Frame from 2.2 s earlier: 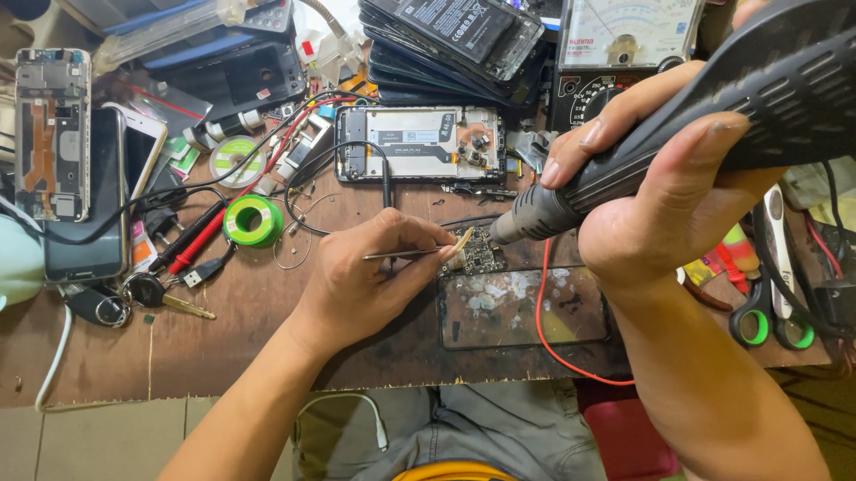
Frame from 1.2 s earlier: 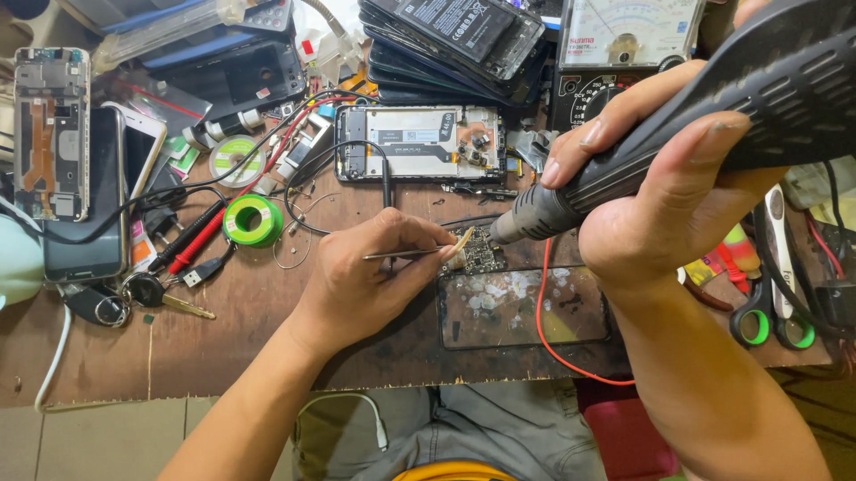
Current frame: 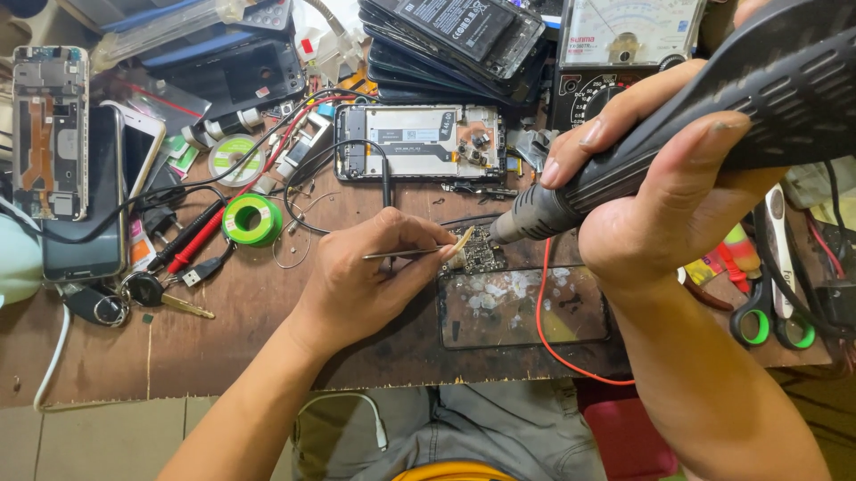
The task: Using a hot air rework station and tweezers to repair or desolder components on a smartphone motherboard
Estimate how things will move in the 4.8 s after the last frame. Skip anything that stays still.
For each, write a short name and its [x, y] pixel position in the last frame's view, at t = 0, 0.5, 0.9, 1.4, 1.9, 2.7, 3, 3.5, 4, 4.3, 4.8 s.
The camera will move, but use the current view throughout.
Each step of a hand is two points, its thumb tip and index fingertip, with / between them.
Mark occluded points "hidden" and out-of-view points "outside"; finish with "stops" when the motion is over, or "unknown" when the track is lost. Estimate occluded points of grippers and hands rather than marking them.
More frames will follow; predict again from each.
black hot air gun: [706, 112] [703, 121] [690, 130] stops
right hand: [721, 115]/[760, 1] [711, 127]/[756, 10] [701, 140]/[737, 19] [701, 138]/[717, 23] [705, 134]/[717, 24] [705, 136]/[728, 28] [703, 136]/[729, 27] stops

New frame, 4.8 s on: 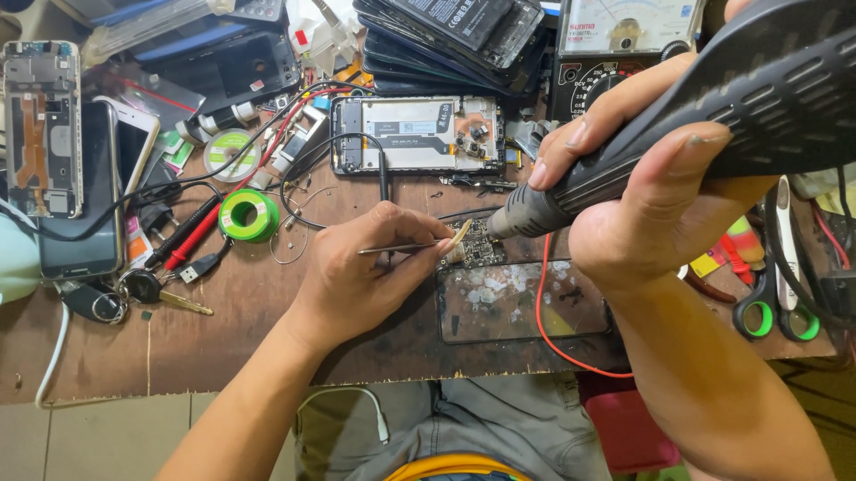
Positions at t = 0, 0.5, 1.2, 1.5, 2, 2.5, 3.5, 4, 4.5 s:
right hand: [710, 121]/[738, 5] [710, 126]/[739, 4] [706, 123]/[742, 3] [707, 128]/[742, 4] [709, 126]/[742, 8] [709, 128]/[738, 8] [706, 125]/[705, 23] [705, 126]/[723, 14] [712, 120]/[720, 17]

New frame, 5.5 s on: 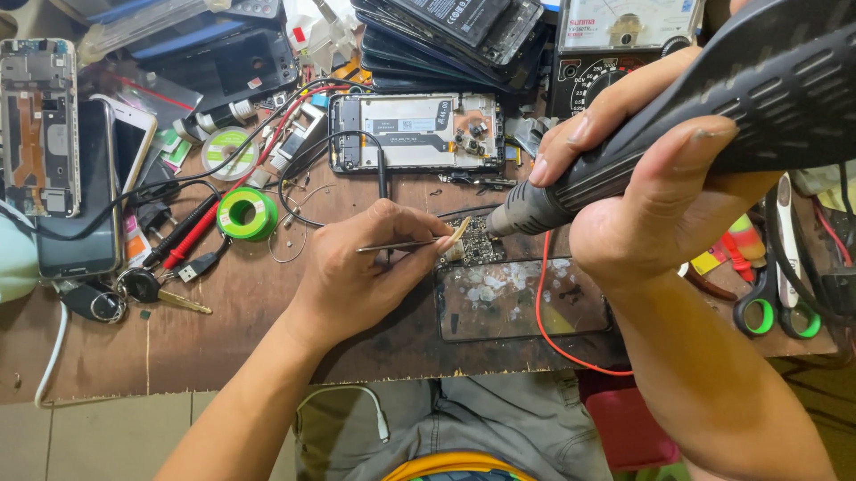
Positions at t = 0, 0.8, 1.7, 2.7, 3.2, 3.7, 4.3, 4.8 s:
metal tweezers: [405, 244] [405, 244] [405, 245] [391, 241] [376, 231] [379, 223] [382, 229] [390, 238]
left hand: [444, 242]/[435, 235] [444, 242]/[435, 237] [445, 244]/[438, 236] [437, 237]/[423, 224] [421, 223]/[404, 208] [418, 221]/[411, 213] [428, 226]/[417, 220] [431, 233]/[423, 215]
right hand: [712, 119]/[723, 6] [707, 124]/[717, 13] [705, 122]/[714, 15] [711, 121]/[657, 83] [711, 111]/[653, 87] [719, 105]/[675, 66] [719, 116]/[660, 90] [718, 115]/[649, 93]

